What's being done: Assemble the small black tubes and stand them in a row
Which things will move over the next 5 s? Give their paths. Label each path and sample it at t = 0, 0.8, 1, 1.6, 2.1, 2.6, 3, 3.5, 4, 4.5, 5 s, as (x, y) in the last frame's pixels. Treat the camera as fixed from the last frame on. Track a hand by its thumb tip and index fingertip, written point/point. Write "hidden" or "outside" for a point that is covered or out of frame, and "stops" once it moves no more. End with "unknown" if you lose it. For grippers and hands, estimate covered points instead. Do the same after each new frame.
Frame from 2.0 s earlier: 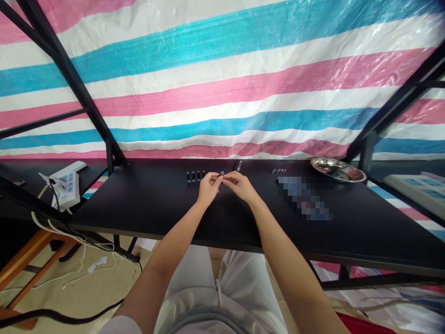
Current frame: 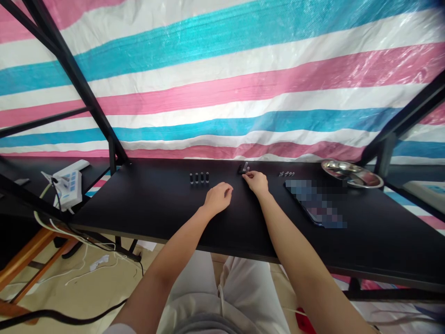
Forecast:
small black tube: hidden hidden hidden (245, 178) (245, 178) (247, 185) (245, 177) (242, 169) stops
small black tube: (207, 177) (207, 177) (209, 179) (216, 183) stops
small clear tube insert: (247, 172) (249, 176) (249, 176) (249, 176) (249, 176) (259, 189) (259, 186) (249, 169) stops
left hand: (230, 190)/(233, 191) (226, 188)/(229, 183) (215, 182)/(207, 169) (214, 181)/(215, 177) (216, 184)/(216, 184) (247, 189)/(248, 183) (243, 182)/(245, 183) (242, 174)/(241, 175) (241, 174)/(238, 174) (240, 178)/(236, 177) (215, 185)/(215, 185)
right hand: (244, 176)/(245, 176) (245, 181)/(248, 183) (235, 183)/(239, 188) (227, 188)/(232, 194) (262, 182)/(260, 180) (261, 189)/(252, 184) (258, 188)/(257, 190) (246, 175)/(245, 174) (244, 174)/(245, 175) (246, 176)/(247, 175) (239, 179)/(238, 183)

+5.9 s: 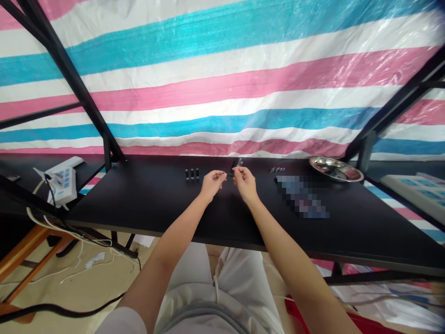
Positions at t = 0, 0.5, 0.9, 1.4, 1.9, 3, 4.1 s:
small black tube: (229, 174) (225, 177) (227, 173) (223, 171) (218, 174) (232, 170) (235, 167)
small clear tube insert: hidden hidden (233, 173) (232, 173) (234, 175) (239, 169) (240, 168)
left hand: (227, 174)/(226, 175) (220, 170)/(220, 183) (231, 175)/(230, 173) (229, 173)/(226, 172) (225, 172)/(221, 174) (234, 173)/(233, 172) (211, 178)/(209, 166)
right hand: (235, 170)/(234, 171) (232, 171)/(232, 171) (237, 169)/(236, 170) (237, 168)/(235, 170) (234, 182)/(234, 182) (238, 172)/(239, 173) (240, 174)/(241, 172)

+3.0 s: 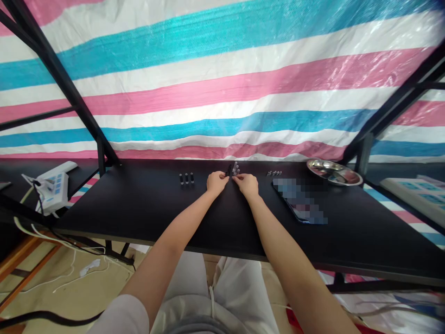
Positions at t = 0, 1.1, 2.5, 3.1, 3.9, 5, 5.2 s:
small black tube: (192, 177) (192, 177) (221, 182) (214, 178) (208, 179) (225, 180) (228, 177)
small clear tube insert: hidden hidden hidden (222, 179) (216, 184) (235, 178) (236, 177)
left hand: (229, 177)/(228, 177) (205, 183)/(203, 171) (221, 183)/(219, 181) (209, 173)/(211, 181) (215, 177)/(211, 179) (227, 184)/(226, 182) (230, 181)/(229, 180)
right hand: (234, 177)/(235, 178) (235, 178)/(236, 177) (226, 175)/(223, 175) (225, 175)/(223, 176) (219, 189)/(218, 189) (235, 181)/(236, 182) (235, 182)/(236, 182)

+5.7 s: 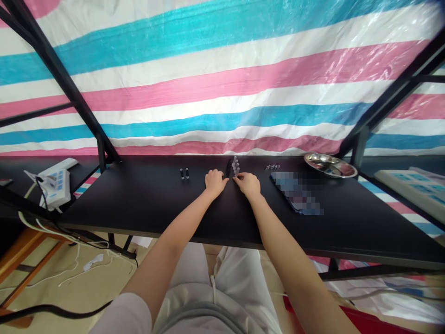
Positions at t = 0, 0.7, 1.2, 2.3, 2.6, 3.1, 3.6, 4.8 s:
small black tube: (187, 173) hidden hidden (222, 177) (220, 180) (215, 180) (211, 176) (229, 178)
small clear tube insert: hidden hidden hidden hidden hidden (222, 181) (219, 182) (239, 178)
left hand: (228, 179)/(224, 177) (194, 173)/(193, 165) (193, 175)/(196, 169) (220, 180)/(220, 178) (217, 179)/(218, 181) (211, 172)/(211, 186) (217, 178)/(215, 176) (231, 180)/(229, 180)
right hand: (235, 177)/(237, 176) (226, 176)/(229, 183) (226, 177)/(228, 184) (227, 175)/(223, 174) (225, 176)/(222, 173) (227, 177)/(222, 174) (221, 184)/(220, 183) (237, 182)/(237, 182)

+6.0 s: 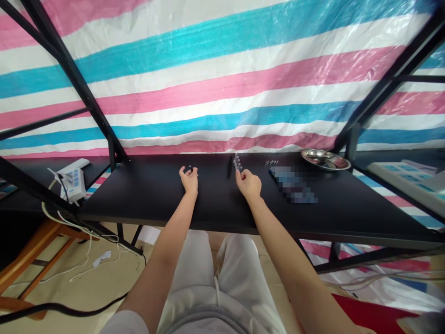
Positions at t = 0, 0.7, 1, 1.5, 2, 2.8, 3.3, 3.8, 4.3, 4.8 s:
small black tube: (189, 169) (215, 175) (218, 176) (215, 174) (207, 171) (227, 171) (228, 172) (229, 174) (229, 177) (225, 174)
small clear tube insert: hidden hidden hidden hidden (216, 173) (236, 174) (241, 175) (240, 177) stops
left hand: (194, 168)/(185, 166) (217, 176)/(216, 173) (218, 176)/(217, 175) (215, 171)/(213, 175) (206, 168)/(205, 172) (234, 172)/(233, 172) (230, 173)/(229, 174) (231, 179)/(227, 178) (229, 183)/(233, 170) (224, 175)/(224, 176)
right hand: (237, 171)/(241, 180) (224, 177)/(220, 174) (224, 177)/(220, 173) (221, 176)/(218, 172) (222, 177)/(218, 172) (236, 177)/(235, 174) (241, 177)/(241, 177) (238, 179)/(240, 179) stops

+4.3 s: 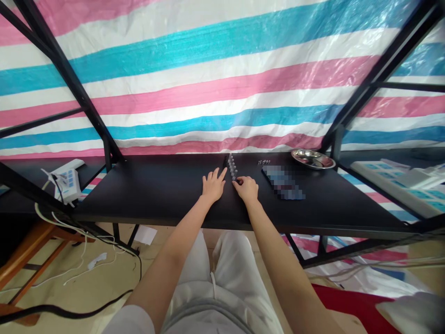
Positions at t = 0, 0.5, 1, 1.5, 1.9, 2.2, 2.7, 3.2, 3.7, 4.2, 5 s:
small black tube: hidden hidden hidden hidden hidden hidden hidden hidden (224, 171) (224, 171) (215, 173)
small black tube: (224, 176) (220, 173) (221, 176) (220, 176) (219, 178) (220, 178) (220, 178) (181, 166) (172, 169) stops
small clear tube insert: (236, 179) (235, 179) (228, 178) (227, 180) (225, 179) hidden hidden hidden hidden hidden hidden
left hand: (224, 182)/(228, 169) (219, 175)/(219, 175) (219, 176)/(219, 175) (221, 177)/(221, 175) (222, 178)/(221, 177) (223, 179)/(222, 178) (224, 179)/(223, 179) (184, 169)/(183, 170) (175, 172)/(174, 173) (192, 170)/(190, 163) (217, 173)/(216, 172)
right hand: (234, 181)/(236, 180) (233, 180)/(235, 179) (229, 180)/(228, 181) (228, 180)/(228, 182) (227, 180)/(227, 182) (226, 181)/(227, 185) (225, 181)/(226, 184) (226, 179)/(224, 177) (241, 167)/(242, 162) (233, 176)/(236, 173) (231, 176)/(234, 175)

